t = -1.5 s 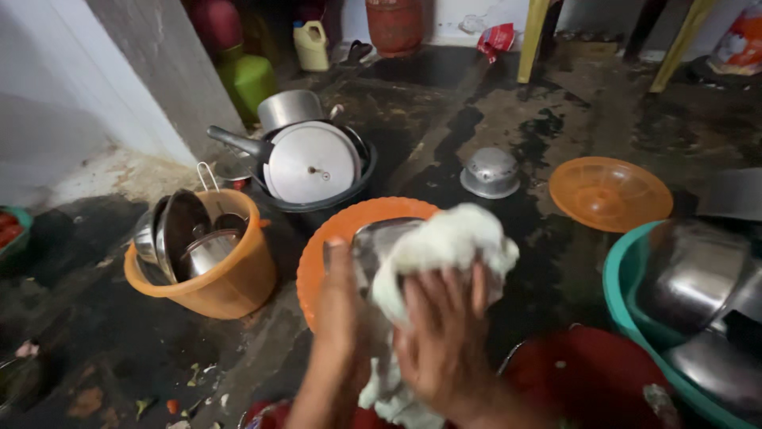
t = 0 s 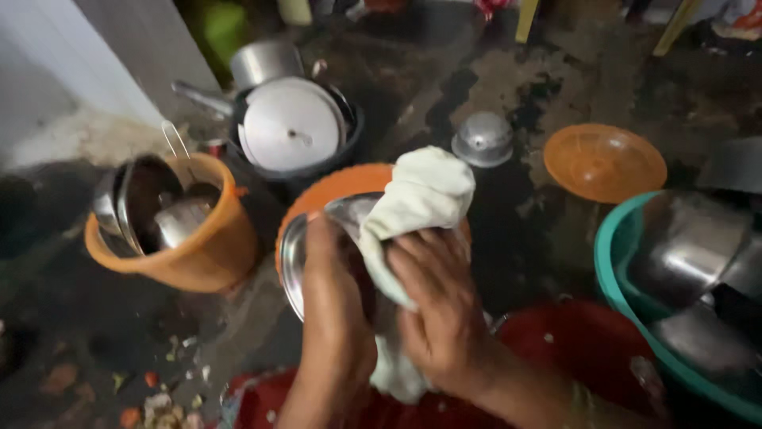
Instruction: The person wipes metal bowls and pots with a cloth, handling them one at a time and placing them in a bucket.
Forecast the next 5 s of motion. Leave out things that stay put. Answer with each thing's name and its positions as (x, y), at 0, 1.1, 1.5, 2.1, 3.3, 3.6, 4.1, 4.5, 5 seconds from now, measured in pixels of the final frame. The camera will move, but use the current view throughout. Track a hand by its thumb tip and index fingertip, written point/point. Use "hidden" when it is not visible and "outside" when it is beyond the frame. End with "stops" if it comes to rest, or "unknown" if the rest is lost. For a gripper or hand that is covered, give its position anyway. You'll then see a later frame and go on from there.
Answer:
round steel pot with flared rim: (345, 244) (361, 240) (357, 241) (359, 258) (402, 270) (378, 249) (370, 250) (386, 269) (394, 270)
pale green dotted cloth: (414, 220) (438, 275) (426, 265) (435, 295) (483, 297) (450, 299) (416, 284) (455, 280) (470, 284)
left hand: (322, 204)/(385, 210) (423, 269)/(402, 271) (408, 256)/(410, 252) (385, 262)/(398, 293) (338, 264)/(361, 262) (327, 266)/(348, 250) (325, 263)/(342, 267) (346, 274)/(363, 280) (342, 275)/(370, 268)
right hand: (414, 286)/(397, 241) (443, 213)/(415, 178) (434, 233)/(412, 192) (411, 218)/(377, 194) (449, 229)/(425, 216) (423, 242)/(405, 228) (433, 225)/(419, 193) (433, 199)/(409, 183) (450, 207)/(426, 197)

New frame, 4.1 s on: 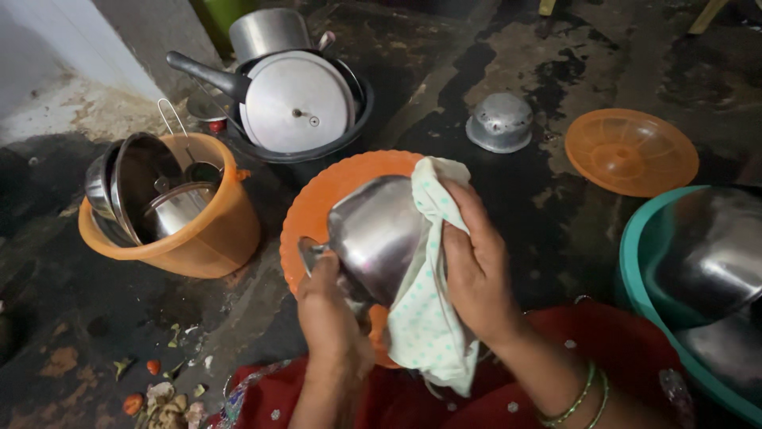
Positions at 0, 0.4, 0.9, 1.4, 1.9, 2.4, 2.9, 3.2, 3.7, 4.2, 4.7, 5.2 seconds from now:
round steel pot with flared rim: (375, 242) (392, 264) (402, 266) (418, 226) (380, 231) (380, 231) (385, 226) (381, 225) (385, 232) (385, 237) (396, 225) (396, 259)
pale green dotted cloth: (429, 286) (470, 279) (485, 282) (482, 314) (559, 223) (453, 265) (441, 266) (427, 266) (419, 280) (425, 281) (433, 296) (421, 305)
left hand: (325, 256)/(344, 259) (349, 269)/(368, 275) (344, 271)/(376, 263) (401, 251)/(396, 266) (355, 251)/(380, 227) (394, 261)/(365, 154) (402, 266)/(353, 155) (403, 271)/(379, 172) (396, 259)/(390, 185) (405, 275)/(378, 179) (401, 294)/(385, 193) (397, 300)/(372, 211)
right hand: (450, 219)/(434, 182) (448, 188)/(421, 169) (466, 196)/(439, 184) (478, 226)/(450, 224) (605, 157)/(565, 144) (468, 196)/(441, 175) (464, 184)/(441, 168) (435, 174)/(411, 156) (426, 206)/(411, 176) (411, 226)/(391, 202) (422, 296)/(397, 267) (427, 344)/(391, 318)

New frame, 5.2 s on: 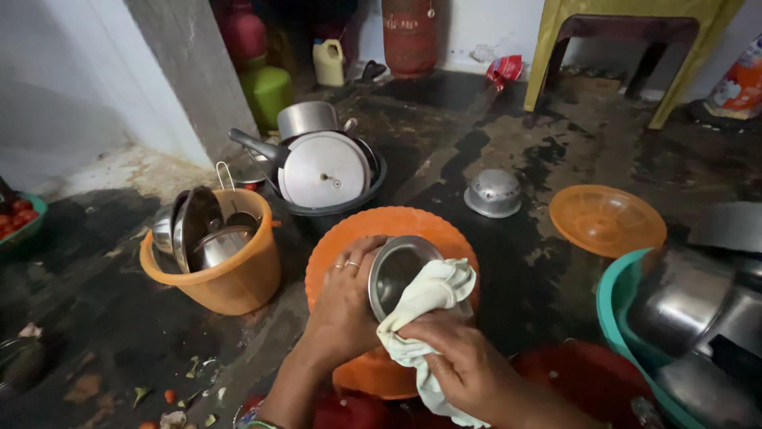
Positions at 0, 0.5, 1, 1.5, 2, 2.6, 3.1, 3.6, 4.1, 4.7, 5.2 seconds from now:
round steel pot with flared rim: (407, 284) (398, 278) (389, 274) (397, 292) (397, 279) (394, 282) (398, 293) (395, 296) (402, 293) (405, 296) (398, 292)
pale green dotted cloth: (426, 319) (474, 302) (417, 305) (446, 321) (449, 305) (445, 312) (449, 316) (446, 317) (445, 316) (444, 353) (458, 326)
left hand: (407, 317)/(391, 246) (401, 322)/(381, 233) (405, 295)/(403, 247) (404, 340)/(396, 248) (407, 320)/(390, 238) (383, 261)/(370, 238) (382, 256)/(377, 242) (385, 255)/(379, 243) (392, 255)/(382, 242) (390, 257)/(381, 242) (374, 257)/(367, 245)
right hand: (430, 353)/(403, 327) (480, 241)/(466, 219) (397, 282)/(380, 259) (425, 241)/(422, 223) (429, 226)/(426, 208) (425, 231)/(422, 216) (429, 241)/(422, 218) (430, 248)/(422, 227) (437, 248)/(430, 225) (459, 291)/(450, 282) (463, 273)/(453, 263)

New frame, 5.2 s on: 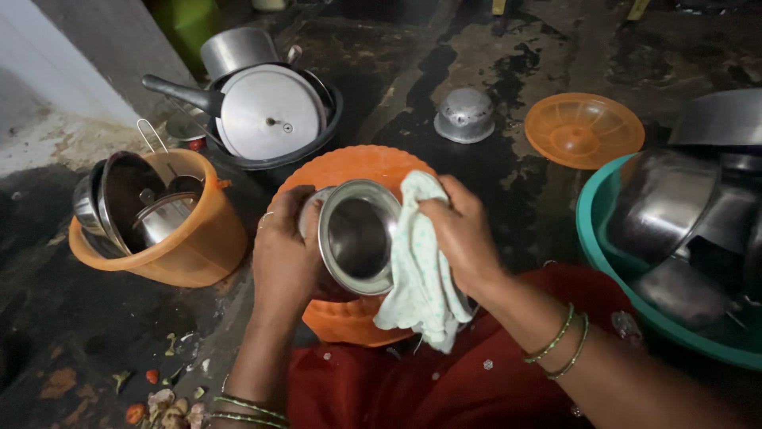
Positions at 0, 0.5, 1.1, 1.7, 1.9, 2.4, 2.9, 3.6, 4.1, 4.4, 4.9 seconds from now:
round steel pot with flared rim: (350, 238) (349, 242) (354, 270) (359, 248) (356, 241) (356, 231) (333, 205) (363, 245) (366, 231) (360, 231) (351, 234)
pale green dotted cloth: (421, 265) (409, 266) (422, 300) (429, 324) (428, 252) (418, 269) (356, 261) (422, 238) (384, 297) (419, 281) (406, 290)
left hand: (314, 202)/(308, 190) (320, 206)/(310, 193) (346, 267)/(320, 235) (340, 220)/(323, 190) (342, 212)/(327, 183) (337, 194)/(331, 173) (345, 194)/(337, 175) (376, 202)/(369, 184) (366, 213)/(354, 171) (368, 203)/(355, 175) (358, 202)/(347, 173)
right hand: (421, 206)/(409, 196) (394, 211)/(389, 195) (404, 282)/(394, 257) (408, 291)/(393, 260) (432, 186)/(427, 165) (392, 301)/(374, 287) (378, 216)/(379, 192) (328, 255)/(324, 243) (349, 251)/(343, 236) (330, 253)/(323, 236) (327, 264)/(319, 243)

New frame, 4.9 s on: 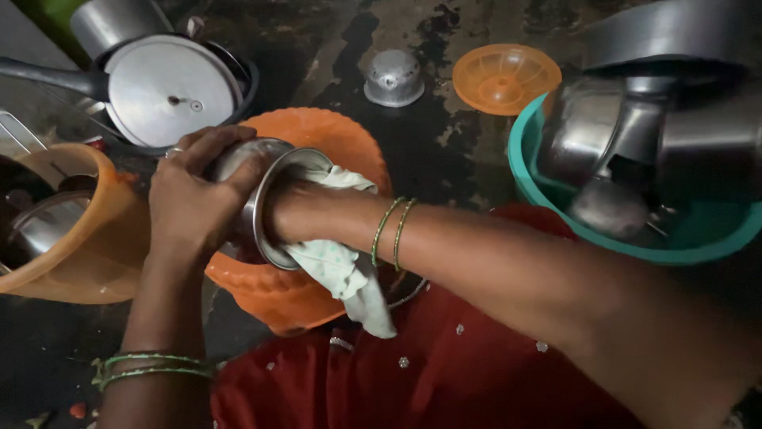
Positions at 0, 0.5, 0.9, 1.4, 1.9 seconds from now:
pale green dotted cloth: (343, 256) (347, 257) (276, 298) (340, 255) (354, 223)
left hand: (260, 160)/(245, 131) (272, 162)/(260, 135) (251, 158)/(239, 133) (264, 170)/(210, 119) (261, 164)/(231, 133)
right hand: (248, 241)/(235, 220) (233, 236)/(230, 213) (267, 231)/(255, 220) (275, 268)/(281, 251) (304, 259)/(274, 213)

